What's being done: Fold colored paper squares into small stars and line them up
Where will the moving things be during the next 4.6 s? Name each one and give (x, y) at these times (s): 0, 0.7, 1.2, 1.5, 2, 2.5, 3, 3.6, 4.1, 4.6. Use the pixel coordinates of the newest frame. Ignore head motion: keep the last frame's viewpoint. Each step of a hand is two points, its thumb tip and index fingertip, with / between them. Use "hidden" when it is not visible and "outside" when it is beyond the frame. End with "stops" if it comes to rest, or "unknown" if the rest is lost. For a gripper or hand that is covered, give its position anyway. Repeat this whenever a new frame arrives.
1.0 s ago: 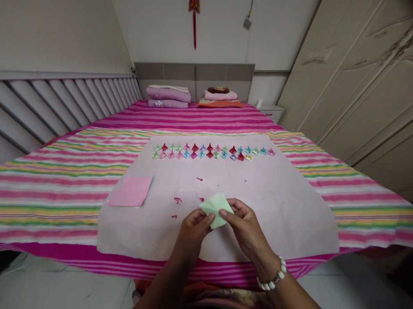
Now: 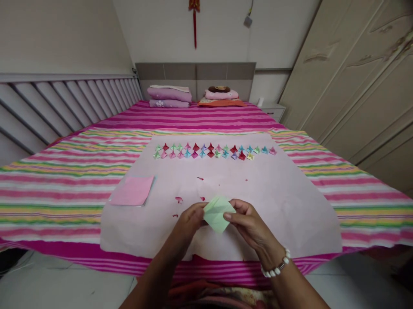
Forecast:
light green origami paper: (219, 213) (221, 224) (215, 226) (216, 219) (220, 221) (220, 220) (220, 213) (216, 213) (212, 205) (219, 210)
left hand: (207, 206)/(216, 207) (215, 222)/(221, 223) (218, 216)/(214, 217) (207, 205)/(207, 199) (215, 214)/(218, 218) (214, 215)/(209, 215) (216, 213)/(214, 215) (217, 214)/(217, 214) (217, 207)/(218, 197) (219, 215)/(222, 196)
right hand: (224, 215)/(227, 212) (228, 217)/(225, 212) (216, 222)/(220, 225) (218, 215)/(223, 219) (222, 209)/(222, 217) (222, 210)/(220, 216) (218, 212)/(216, 212) (223, 213)/(217, 203) (222, 213)/(213, 202) (230, 213)/(221, 201)

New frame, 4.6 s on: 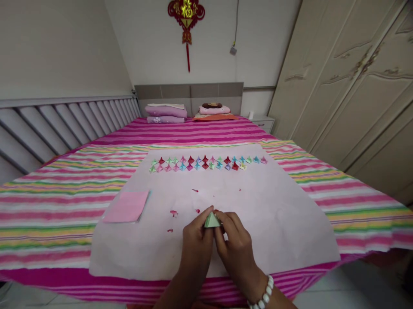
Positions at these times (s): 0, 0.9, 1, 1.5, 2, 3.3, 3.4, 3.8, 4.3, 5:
light green origami paper: (212, 221) (228, 229) (228, 232) (225, 244) (223, 239) (217, 228) (218, 227) (210, 228) (217, 235) (215, 238)
left hand: (212, 226)/(215, 207) (219, 220)/(220, 211) (219, 219)/(222, 214) (218, 224)/(222, 225) (207, 219)/(214, 222) (216, 234)/(209, 235) (213, 233)/(212, 229) (213, 234)/(214, 226) (211, 238)/(218, 225) (209, 232)/(215, 228)
right hand: (222, 223)/(213, 212) (232, 226)/(227, 223) (231, 229)/(227, 227) (230, 234)/(221, 233) (222, 234)/(218, 229) (217, 230)/(215, 232) (218, 228)/(215, 231) (220, 231)/(213, 231) (225, 235)/(215, 232) (224, 236)/(217, 230)

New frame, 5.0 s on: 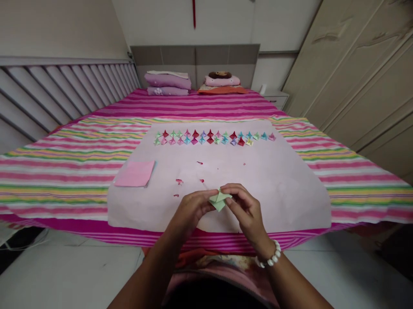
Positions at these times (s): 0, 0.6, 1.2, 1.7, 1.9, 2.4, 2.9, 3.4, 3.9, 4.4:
light green origami paper: (219, 200) (217, 195) (219, 193) (224, 194) (222, 190) (222, 194) (222, 198) (221, 195) (220, 194) (218, 189)
left hand: (214, 194)/(219, 192) (215, 194)/(211, 189) (217, 199)/(214, 208) (221, 200)/(220, 209) (220, 199)/(219, 206) (218, 199)/(213, 189) (220, 199)/(221, 197) (220, 200)/(217, 196) (216, 194)/(212, 180) (216, 191)/(209, 192)
right hand: (227, 199)/(222, 193) (214, 201)/(217, 203) (222, 191)/(224, 191) (229, 183)/(229, 191) (223, 193)/(224, 195) (223, 198)/(226, 181) (225, 200)/(226, 195) (228, 200)/(225, 197) (223, 198)/(226, 179) (231, 191)/(230, 173)

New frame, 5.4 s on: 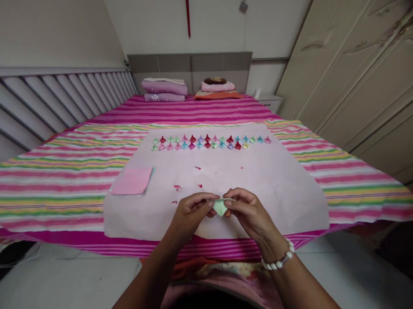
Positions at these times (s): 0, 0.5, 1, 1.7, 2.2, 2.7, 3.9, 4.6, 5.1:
light green origami paper: (220, 206) (220, 208) (219, 202) (220, 204) (221, 203) (220, 198) (215, 204) (207, 183) (225, 194)
left hand: (216, 204)/(219, 200) (220, 204)/(217, 201) (215, 195)/(216, 201) (216, 204)/(212, 202) (217, 202)/(215, 201) (222, 200)/(221, 192) (213, 196)/(209, 192) (203, 180)/(201, 176) (223, 189)/(212, 186)
right hand: (224, 203)/(225, 198) (225, 204)/(224, 196) (221, 201)/(226, 202) (222, 198)/(223, 205) (219, 203)/(219, 198) (222, 198)/(218, 194) (225, 205)/(215, 200) unknown

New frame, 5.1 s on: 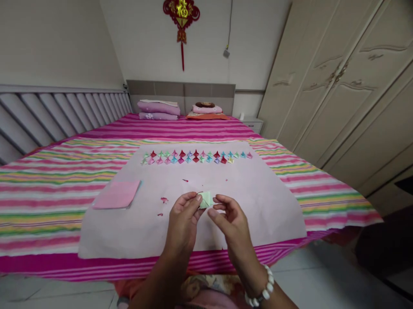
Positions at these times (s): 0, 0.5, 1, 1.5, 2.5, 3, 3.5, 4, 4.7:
light green origami paper: (206, 200) (215, 205) (215, 211) (216, 214) (211, 214) (204, 201) (207, 210) (209, 215) (206, 210)
left hand: (203, 195)/(195, 194) (211, 201)/(207, 196) (217, 210)/(211, 222) (217, 211)/(211, 227) (210, 204)/(205, 222) (204, 199)/(206, 206) (208, 209)/(202, 207) (209, 215)/(210, 211) (208, 213)/(203, 211)
right hand: (209, 209)/(215, 197) (215, 204)/(216, 209) (215, 205)/(218, 212) (216, 204)/(221, 212) (209, 201)/(214, 210) (208, 203)/(211, 197) (211, 206)/(212, 202) (212, 213)/(214, 210) (207, 215)/(209, 206)

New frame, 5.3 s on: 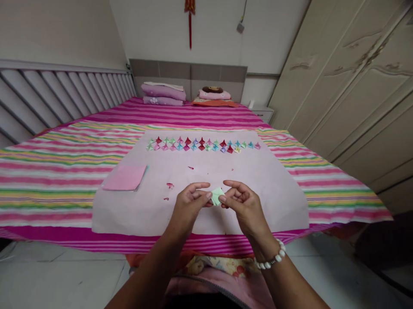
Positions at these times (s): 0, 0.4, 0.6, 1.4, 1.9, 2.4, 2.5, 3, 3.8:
light green origami paper: (217, 197) (219, 192) (224, 201) (218, 201) (219, 206) (221, 200) (218, 200) stops
left hand: (214, 192)/(210, 185) (220, 196)/(214, 195) (221, 202)/(219, 200) (217, 199)/(215, 198) (215, 202)/(218, 200) (221, 202)/(214, 198) (221, 203)/(216, 194) (220, 201)/(221, 200) (213, 192)/(213, 195)
right hand: (221, 196)/(225, 183) (226, 195)/(226, 183) (226, 202)/(222, 189) (221, 204)/(222, 198) (223, 203)/(223, 200) (222, 204)/(221, 194) (220, 205)/(221, 198) (221, 201)/(221, 198) (223, 195)/(220, 191)

